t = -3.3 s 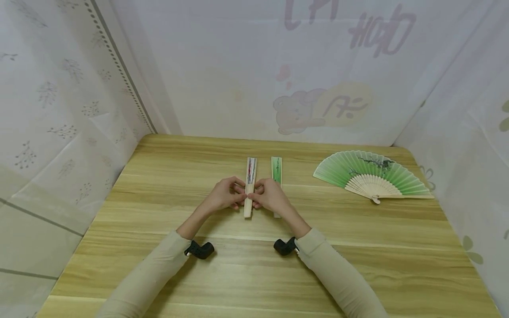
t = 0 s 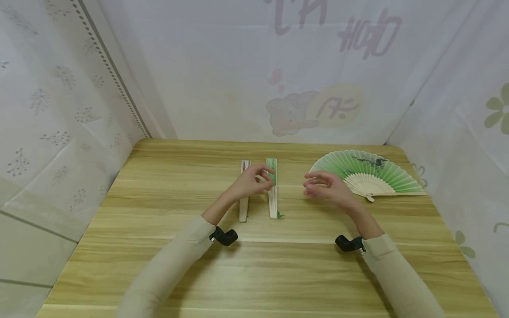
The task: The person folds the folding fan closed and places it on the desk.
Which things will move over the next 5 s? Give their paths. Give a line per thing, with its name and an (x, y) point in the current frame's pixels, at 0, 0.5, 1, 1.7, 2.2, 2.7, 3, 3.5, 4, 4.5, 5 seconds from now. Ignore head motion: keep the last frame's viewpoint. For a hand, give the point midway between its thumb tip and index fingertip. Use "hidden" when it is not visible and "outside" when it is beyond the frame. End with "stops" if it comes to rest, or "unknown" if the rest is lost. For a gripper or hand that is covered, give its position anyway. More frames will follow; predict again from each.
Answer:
left hand: (268, 180) (279, 179) (291, 179) (303, 178) (303, 176) stops
right hand: (302, 183) (318, 185) (336, 186) (360, 191) (374, 193) (382, 198) (381, 202) (380, 201) (378, 197) stops

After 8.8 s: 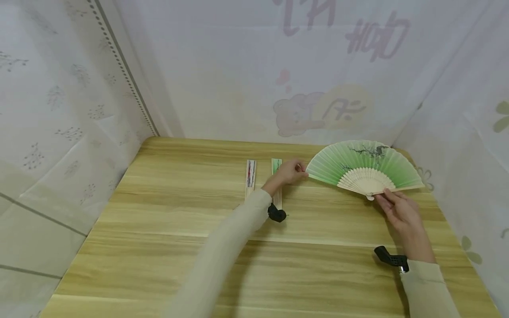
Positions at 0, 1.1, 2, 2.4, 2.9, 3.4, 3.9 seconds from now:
green folding fan with tree painting: (365, 168) (320, 155) (297, 149) (293, 150) stops
left hand: (301, 174) (256, 158) (229, 158) (226, 159) (225, 159) (227, 155) (230, 149)
right hand: (382, 190) (333, 176) (311, 173) (307, 176) (307, 177) (305, 175) (304, 173)

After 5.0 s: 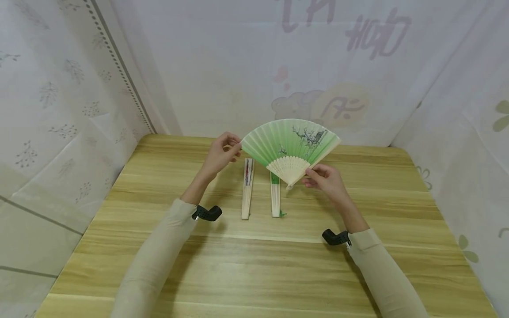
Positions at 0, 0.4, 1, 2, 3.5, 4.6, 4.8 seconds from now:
green folding fan with tree painting: (290, 153) (289, 154) (287, 155) (287, 158) (285, 162) stops
left hand: (234, 143) (235, 142) (238, 139) (246, 136) (256, 135) (264, 138) (267, 144)
right hand: (301, 172) (299, 172) (295, 172) (292, 174) (288, 177) (283, 175) (283, 175)

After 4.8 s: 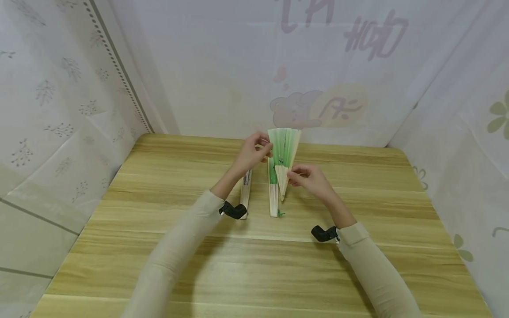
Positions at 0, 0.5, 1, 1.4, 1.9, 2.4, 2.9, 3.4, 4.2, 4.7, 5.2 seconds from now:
green folding fan with tree painting: (283, 162) (283, 161) (283, 161) (283, 161) (282, 162) (283, 162) (283, 163) (285, 164) (284, 165) (289, 167) (293, 176)
left hand: (265, 143) (266, 150) (266, 149) (266, 149) (266, 150) (269, 153) (270, 155) (276, 161) (278, 164) (278, 170) (283, 178)
right hand: (281, 175) (281, 174) (280, 174) (280, 173) (279, 174) (279, 174) (278, 174) (279, 173) (280, 171) (284, 173) (289, 181)

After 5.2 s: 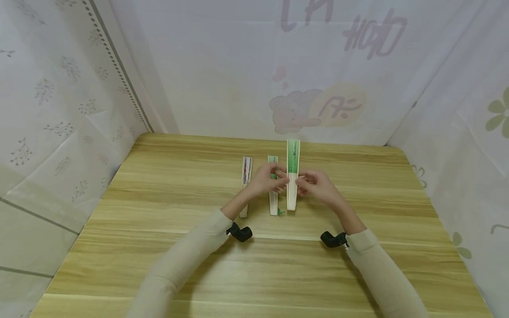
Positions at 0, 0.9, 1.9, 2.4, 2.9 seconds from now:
green folding fan with tree painting: (293, 174) (295, 182) (296, 187) stops
left hand: (282, 177) (286, 185) (287, 190) stops
right hand: (289, 179) (292, 184) (294, 189) stops

